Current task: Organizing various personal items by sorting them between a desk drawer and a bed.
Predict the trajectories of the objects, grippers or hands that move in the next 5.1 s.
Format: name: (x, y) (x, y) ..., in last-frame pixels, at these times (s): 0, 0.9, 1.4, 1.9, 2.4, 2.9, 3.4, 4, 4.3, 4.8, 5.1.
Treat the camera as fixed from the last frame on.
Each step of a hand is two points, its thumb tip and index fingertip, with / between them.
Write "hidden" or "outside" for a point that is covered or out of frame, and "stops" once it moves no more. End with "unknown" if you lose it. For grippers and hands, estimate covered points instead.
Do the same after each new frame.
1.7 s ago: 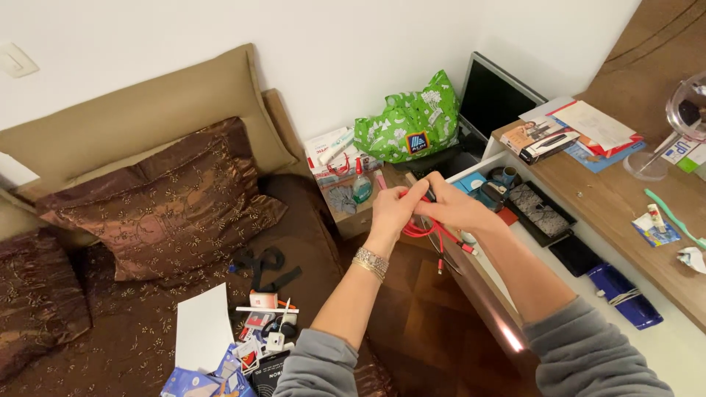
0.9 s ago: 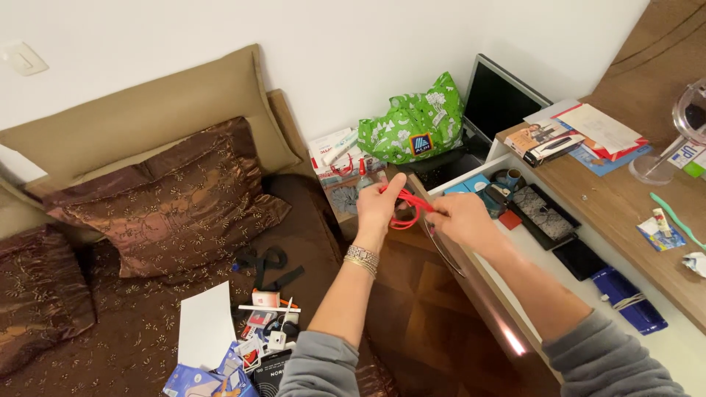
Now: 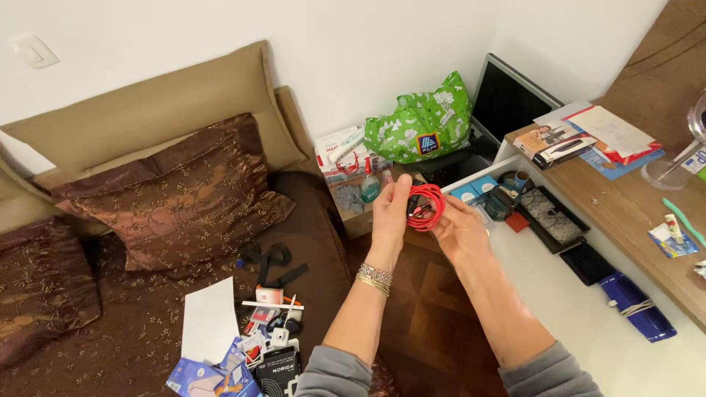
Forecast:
red charging cable with black plug: (424, 206) (427, 209) (426, 214) (430, 210) (449, 227) (497, 252) (525, 245) (480, 224) (477, 224) (504, 246) (496, 237)
left hand: (406, 180)/(410, 196) (407, 181)/(416, 194) (409, 187)/(414, 200) (411, 184)/(413, 195) (426, 209)/(428, 222) (473, 232)/(479, 240) (512, 260)/(512, 257) (517, 261)/(520, 261) (513, 258)/(516, 258) stops
right hand: (434, 200)/(439, 196) (433, 204)/(436, 199) (427, 216)/(427, 212) (450, 208)/(436, 219) (450, 230)/(455, 218) (503, 254)/(502, 247) (527, 249)/(529, 248) (482, 227)/(486, 227) (481, 228)/(484, 225) (507, 249)/(510, 248) (501, 243)/(506, 241)

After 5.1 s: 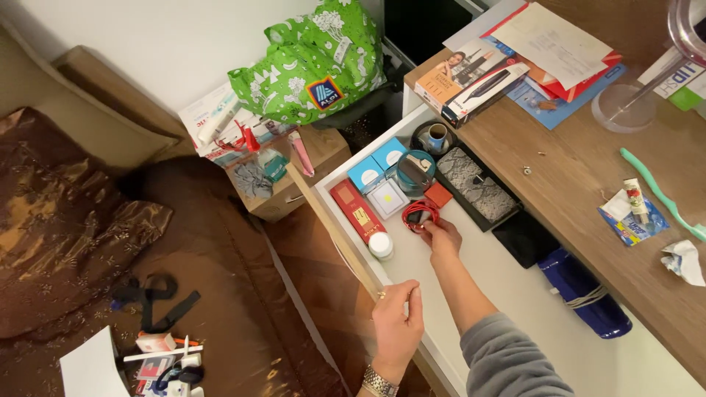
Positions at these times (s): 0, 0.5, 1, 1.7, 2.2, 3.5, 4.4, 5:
peach box with a woman's picture: (459, 73) (459, 73) (459, 73) (459, 73) (467, 77) (476, 282) (583, 381) (611, 356)
narrow white and black trimmer box: (485, 92) (485, 92) (485, 92) (485, 92) (489, 90) (528, 278) outside outside
left hand: (415, 290)/(419, 286) (419, 292)/(422, 290) (419, 297)/(426, 294) (433, 179)/(429, 176) (447, 94)/(432, 90) (474, 308)/(448, 293) outside/(564, 388) (618, 387)/(597, 371)
right hand: (426, 223)/(432, 218) (426, 226)/(437, 220) (439, 225)/(442, 218) (466, 110)/(499, 115) (463, 99)/(487, 118) (502, 302)/(529, 272) outside outside

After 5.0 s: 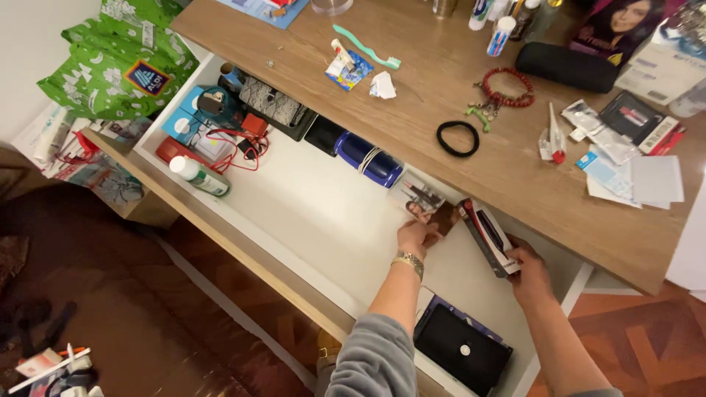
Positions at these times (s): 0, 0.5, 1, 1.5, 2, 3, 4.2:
peach box with a woman's picture: (426, 204) (433, 193) (428, 191) (430, 187) (435, 187) (441, 192) (441, 192)
narrow white and black trimmer box: (489, 236) (497, 229) (489, 218) (490, 212) (502, 219) (507, 223) (507, 223)
small white tube with red cap: (555, 135) (555, 135) (555, 135) (555, 135) (555, 135) (570, 125) (511, 290)
left hand: (436, 225)/(427, 223) (427, 207)/(404, 195) (437, 216)/(407, 197) (435, 210)/(409, 192) (453, 211)/(448, 201) (431, 271)/(426, 260) (465, 330)/(459, 325)
right hand: (505, 253)/(502, 235) (527, 240)/(530, 237) (501, 232)/(500, 215) (504, 222)/(501, 207) (464, 237)/(471, 208) (571, 151)/(583, 149) (505, 301)/(517, 288)

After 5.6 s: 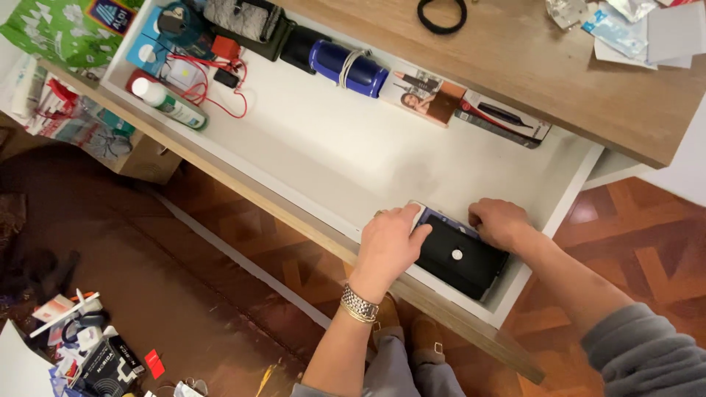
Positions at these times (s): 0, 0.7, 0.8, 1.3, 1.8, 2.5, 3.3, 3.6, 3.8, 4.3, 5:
black portable speaker: outside outside outside outside outside outside (455, 119) (488, 180) (486, 199) (477, 209) (467, 201)
left hand: (428, 227)/(418, 209) (408, 220)/(390, 240) (405, 224)/(388, 240) (400, 220)/(385, 232) (410, 209)/(396, 211) (436, 191)/(423, 191) (438, 182)/(421, 172) (420, 204)/(402, 198) (429, 217)/(412, 209) (435, 238)/(420, 225) (434, 230)/(420, 231)
right hand: (482, 225)/(475, 222) (479, 118)/(471, 117) (504, 82)/(496, 62) unknown

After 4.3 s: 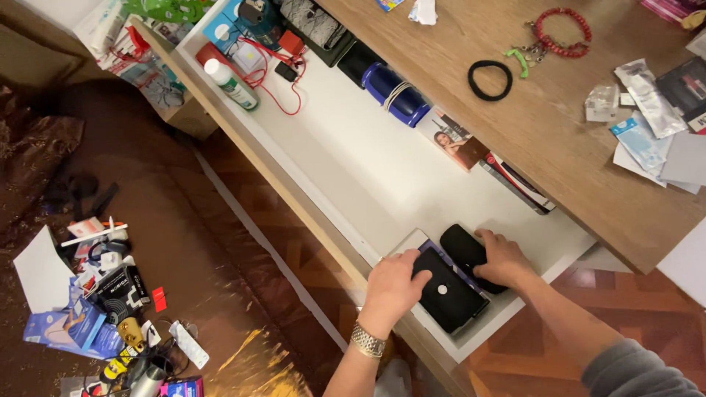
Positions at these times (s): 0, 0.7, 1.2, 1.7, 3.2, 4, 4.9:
black portable speaker: (472, 257) (466, 248) stops
black Norica box: (119, 291) (119, 291) (119, 291) (119, 291) (124, 292) (87, 320) outside
left hand: (427, 274)/(417, 257) (428, 266)/(415, 263) (340, 229)/(344, 228) (194, 238)/(197, 241) (119, 322)/(115, 329) (91, 348)/(125, 320) outside/(34, 322)
right hand: (475, 269)/(480, 234) (470, 264)/(474, 229) (342, 219)/(329, 209) (184, 228)/(176, 223) (141, 295)/(161, 280) (113, 321)/(113, 308) outside

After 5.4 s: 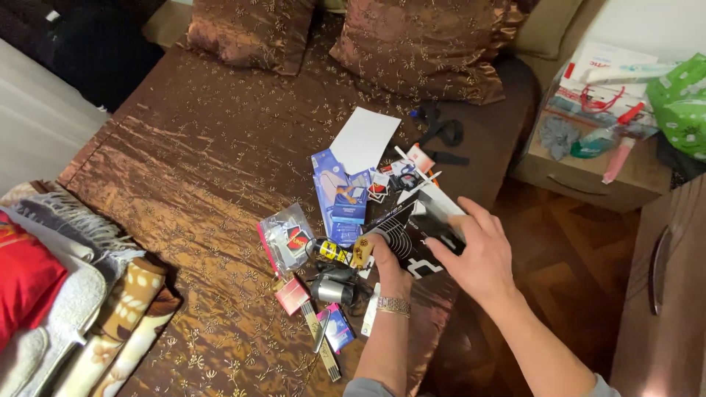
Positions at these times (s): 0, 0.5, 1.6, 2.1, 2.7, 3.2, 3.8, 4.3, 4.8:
black Norica box: (414, 235) (447, 237) (509, 254) (661, 341) outside outside outside outside outside
left hand: (373, 226)/(393, 223) (396, 226)/(423, 217) (450, 216)/(478, 228) (653, 291)/(586, 281) outside outside outside outside outside
right hand: (428, 248)/(450, 222) (465, 245)/(491, 224) (509, 261)/(543, 215) (643, 344)/(658, 347) outside outside outside outside outside

